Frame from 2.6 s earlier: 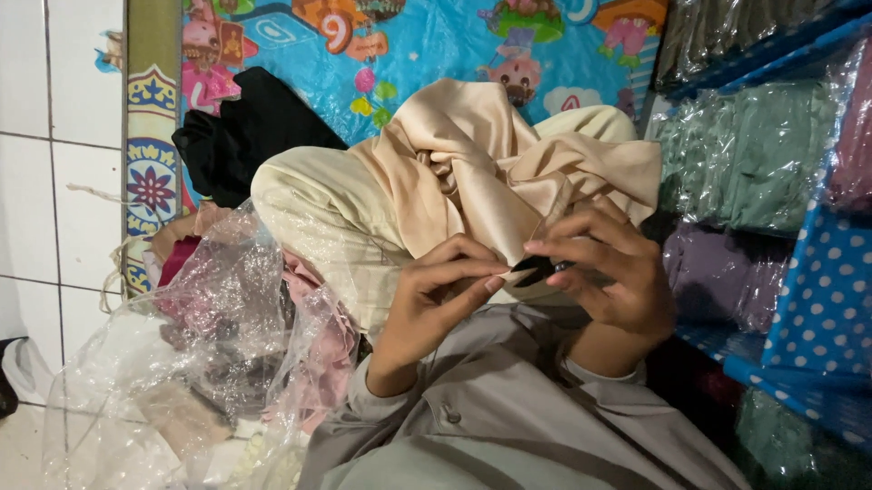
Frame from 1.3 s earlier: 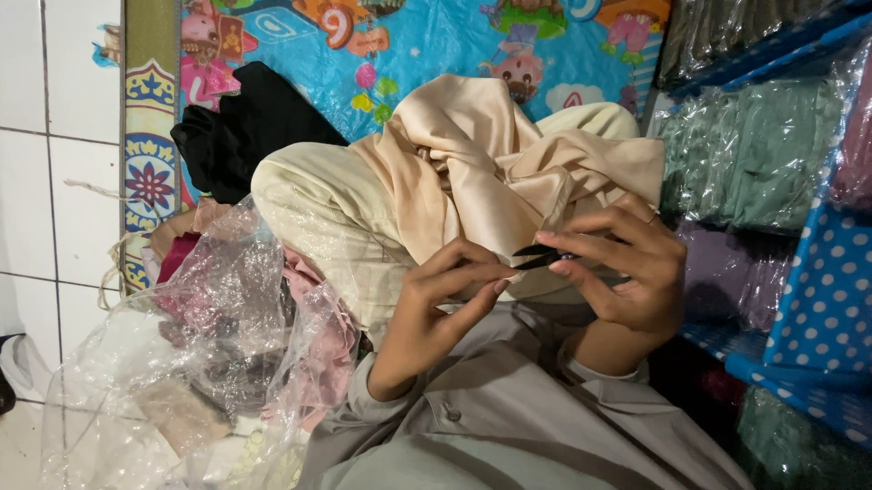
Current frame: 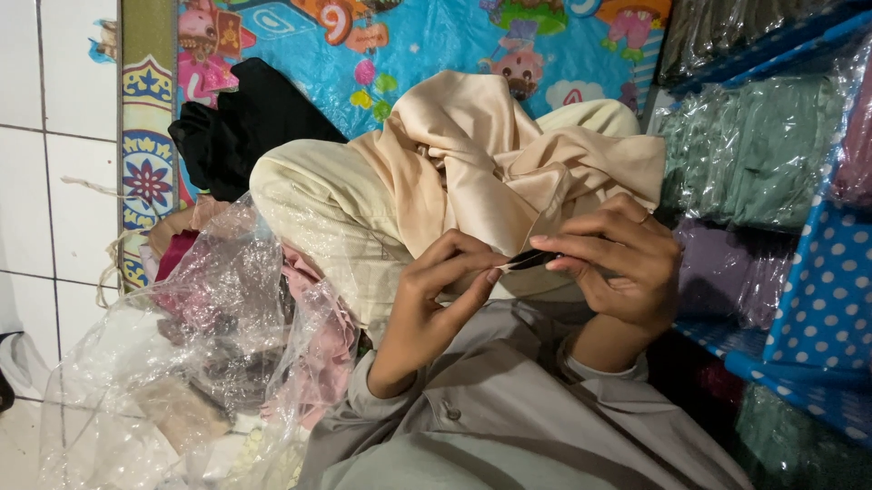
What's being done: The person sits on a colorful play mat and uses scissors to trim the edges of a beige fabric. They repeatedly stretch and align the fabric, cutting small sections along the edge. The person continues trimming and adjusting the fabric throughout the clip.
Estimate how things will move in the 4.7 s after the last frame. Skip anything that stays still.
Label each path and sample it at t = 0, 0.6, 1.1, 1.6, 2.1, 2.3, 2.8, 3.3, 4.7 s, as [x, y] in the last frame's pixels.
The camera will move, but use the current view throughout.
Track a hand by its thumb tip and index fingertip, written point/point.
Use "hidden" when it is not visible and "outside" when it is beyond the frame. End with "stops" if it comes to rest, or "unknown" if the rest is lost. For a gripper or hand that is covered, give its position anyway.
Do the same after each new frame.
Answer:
beige satin fabric: [493, 169] [495, 169] [495, 170] [493, 178] [497, 179] [502, 182] [512, 184] [512, 184] [507, 171]
small black thread scissors: [537, 257] [535, 254] [543, 253] [620, 218] [700, 197] [766, 180] [833, 179] [828, 175] [599, 248]
left hand: [497, 273]/[512, 259] [498, 272]/[512, 260] [497, 275]/[511, 262] [493, 291]/[491, 288] [460, 287]/[455, 286] [451, 293]/[446, 291] [428, 295]/[427, 303] [430, 308]/[419, 316] [450, 261]/[449, 272]
right hand: [544, 249]/[538, 239] [536, 250]/[532, 246] [547, 254]/[537, 235] [588, 240]/[591, 236] [656, 202]/[655, 207] [704, 191]/[705, 189] [770, 173]/[778, 174] [764, 169]/[776, 170] [589, 259]/[603, 224]

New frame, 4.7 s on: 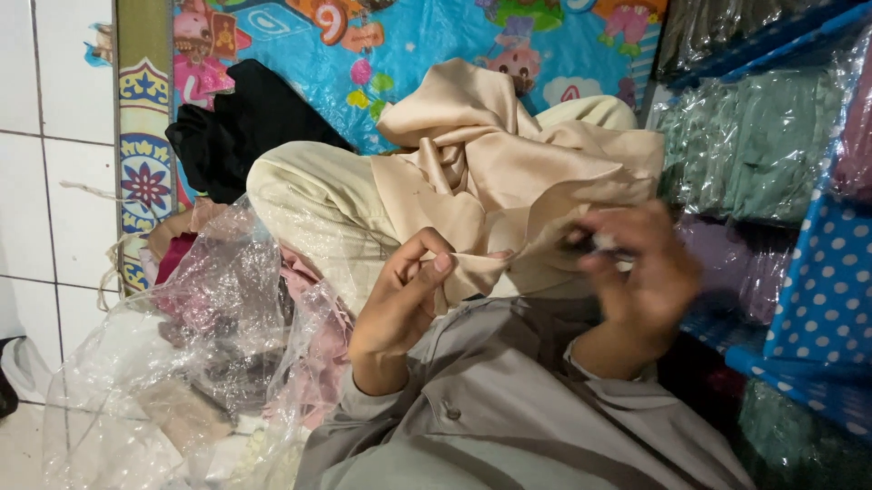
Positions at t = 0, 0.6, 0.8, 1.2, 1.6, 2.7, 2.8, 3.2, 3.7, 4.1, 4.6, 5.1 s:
small black thread scissors: [594, 241] [528, 253] [528, 252] [547, 243] [536, 254] [534, 255] [532, 256] [528, 252] [523, 252] [526, 256] [518, 247] [548, 233]
left hand: [446, 257]/[446, 268] [446, 254]/[449, 262] [445, 253]/[448, 262] [444, 258]/[447, 262] [462, 248]/[463, 263] [463, 266]/[463, 270] [466, 265]/[466, 270] [456, 259]/[457, 264] [456, 257]/[457, 261] [461, 257]/[461, 260] [467, 258]/[467, 264] [470, 256]/[470, 261]
right hand: [584, 252]/[598, 217] [523, 256]/[528, 236] [523, 253]/[527, 237] [540, 248]/[546, 232] [531, 258]/[538, 244] [534, 256]/[536, 243] [533, 256]/[535, 244] [528, 253]/[533, 242] [523, 250]/[526, 242] [524, 254]/[528, 241] [514, 251]/[519, 237] [535, 240]/[541, 216]

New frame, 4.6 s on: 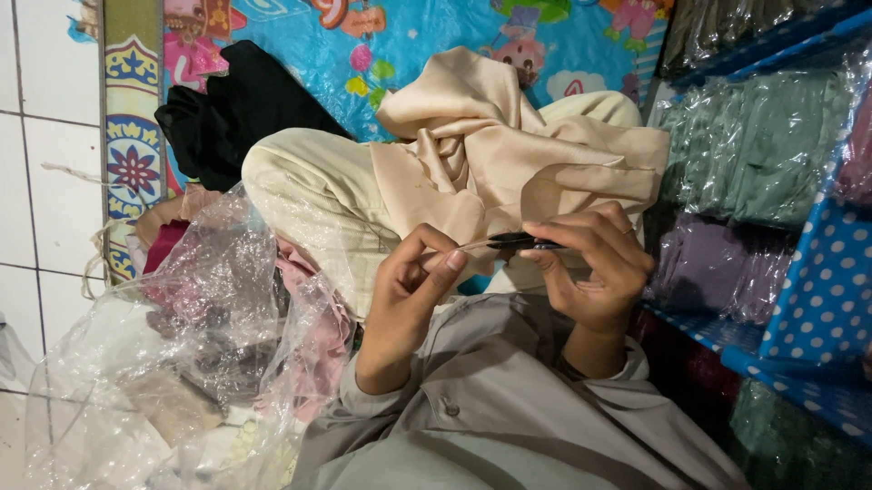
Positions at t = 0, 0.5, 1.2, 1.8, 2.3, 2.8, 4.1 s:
small black thread scissors: [523, 241] [554, 227] [680, 234] [770, 219] [796, 208] [792, 193] [523, 212]
left hand: [472, 251]/[471, 257] [475, 248]/[475, 254] [465, 273]/[436, 281] [444, 295]/[434, 294] [433, 272]/[432, 262] [446, 259]/[442, 254] [471, 239]/[468, 236]
right hand: [519, 245]/[525, 230] [541, 234]/[547, 210] [611, 222]/[611, 225] [694, 217]/[696, 239] [738, 191]/[728, 214] [735, 163]/[729, 173] [512, 219]/[504, 203]

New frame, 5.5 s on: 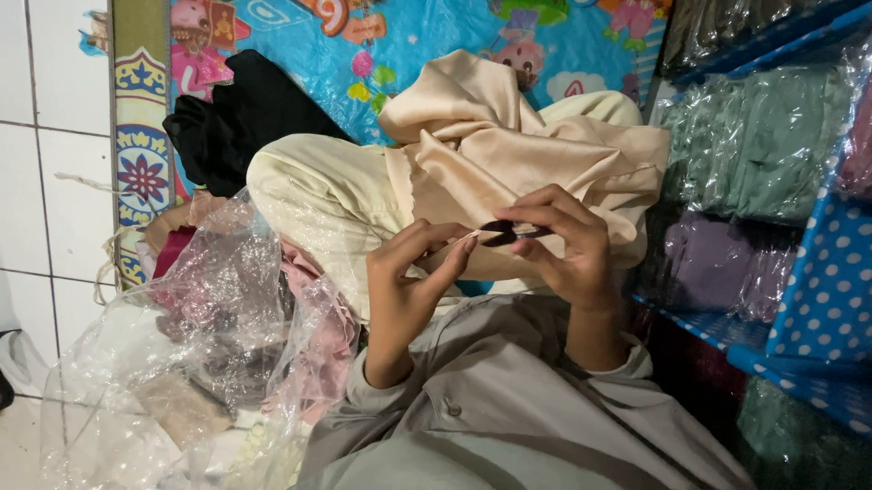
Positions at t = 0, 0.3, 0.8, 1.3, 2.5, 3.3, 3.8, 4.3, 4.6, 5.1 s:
small black thread scissors: [510, 233] [502, 234] [505, 241] [505, 244] [514, 235] [499, 260] [497, 262] [504, 253] [515, 242] [523, 236]
left hand: [476, 240]/[475, 234] [478, 251]/[475, 243] [479, 261]/[478, 253] [481, 264]/[480, 256] [477, 261]/[474, 255] [479, 274]/[487, 278] [475, 277]/[482, 285] [473, 264]/[482, 269] [485, 255]/[478, 253] [488, 249]/[476, 237]
right hand: [507, 241]/[498, 209] [501, 244]/[493, 214] [507, 249]/[498, 223] [510, 252]/[498, 227] [509, 246]/[503, 218] [505, 273]/[486, 244] [500, 273]/[481, 248] [510, 266]/[490, 235] [477, 266]/[487, 238] [497, 255]/[502, 247]

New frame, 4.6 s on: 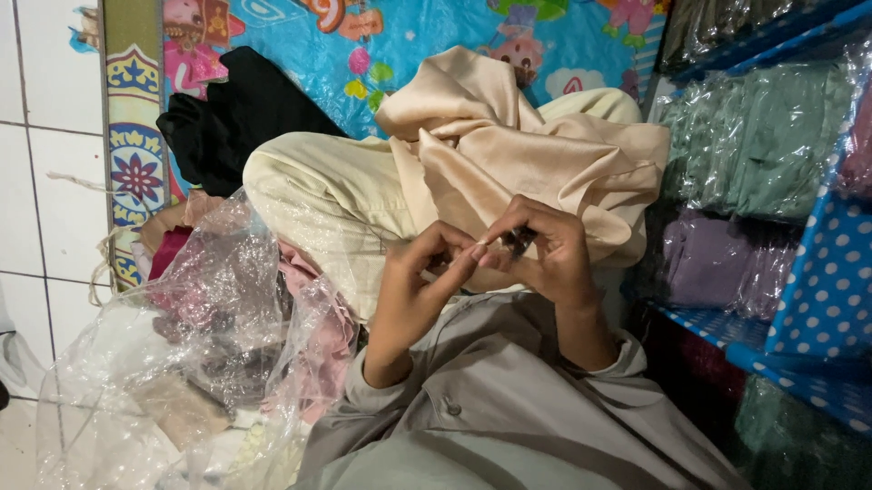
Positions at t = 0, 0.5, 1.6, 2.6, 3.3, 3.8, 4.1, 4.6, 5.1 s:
beige satin fabric: [507, 158] [511, 159] [521, 174] [524, 178] [519, 173] [515, 176] [518, 177] [515, 172] [513, 184]
small black thread scissors: [515, 240] [523, 233] [689, 205] [808, 207] [702, 233] [630, 250] [666, 243] [597, 244] [718, 227]
left hand: [485, 253]/[478, 252] [488, 248]/[476, 235] [480, 279]/[486, 277] [466, 281]/[474, 289] [490, 268]/[491, 278] [485, 290]/[486, 285] [461, 280]/[466, 284] [463, 289]/[461, 297] [449, 287]/[414, 322]
right hand: [477, 265]/[487, 236] [497, 254]/[502, 245] [638, 201]/[631, 196] [743, 203]/[728, 204] [552, 216]/[599, 228] [568, 253]/[613, 270] [582, 255]/[623, 265] [538, 240]/[578, 262] [629, 225]/[670, 248]

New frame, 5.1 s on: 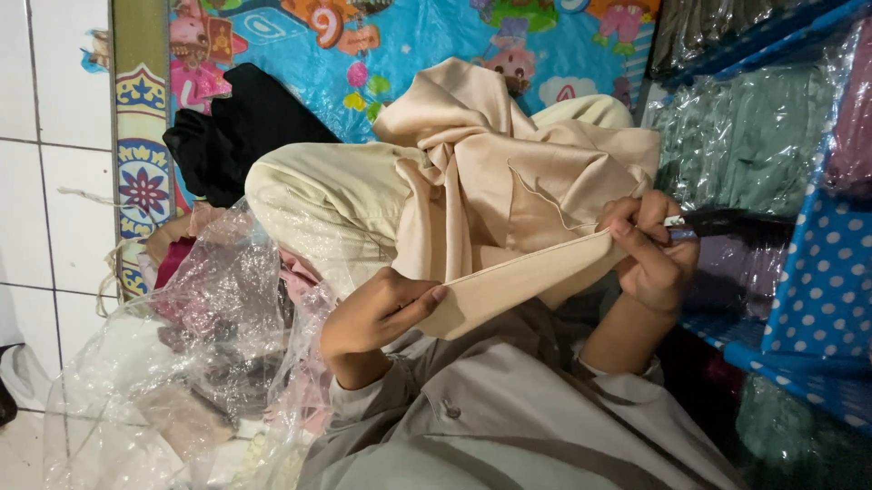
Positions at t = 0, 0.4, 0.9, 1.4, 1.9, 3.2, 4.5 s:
small black thread scissors: [706, 223] [717, 235] [678, 252] [635, 265] [580, 252] [821, 209] [674, 212]
left hand: [443, 286]/[409, 321] [440, 290]/[445, 314] [439, 295]/[469, 304] [511, 293]/[520, 276] [490, 278]/[501, 269] [422, 253]/[393, 286] [462, 256]/[467, 220]
right hand: [620, 223]/[661, 245] [624, 225]/[664, 249] [591, 248]/[628, 268] [552, 256]/[603, 279] [536, 278]/[553, 256] [740, 166]/[728, 185] [594, 205]/[588, 221]

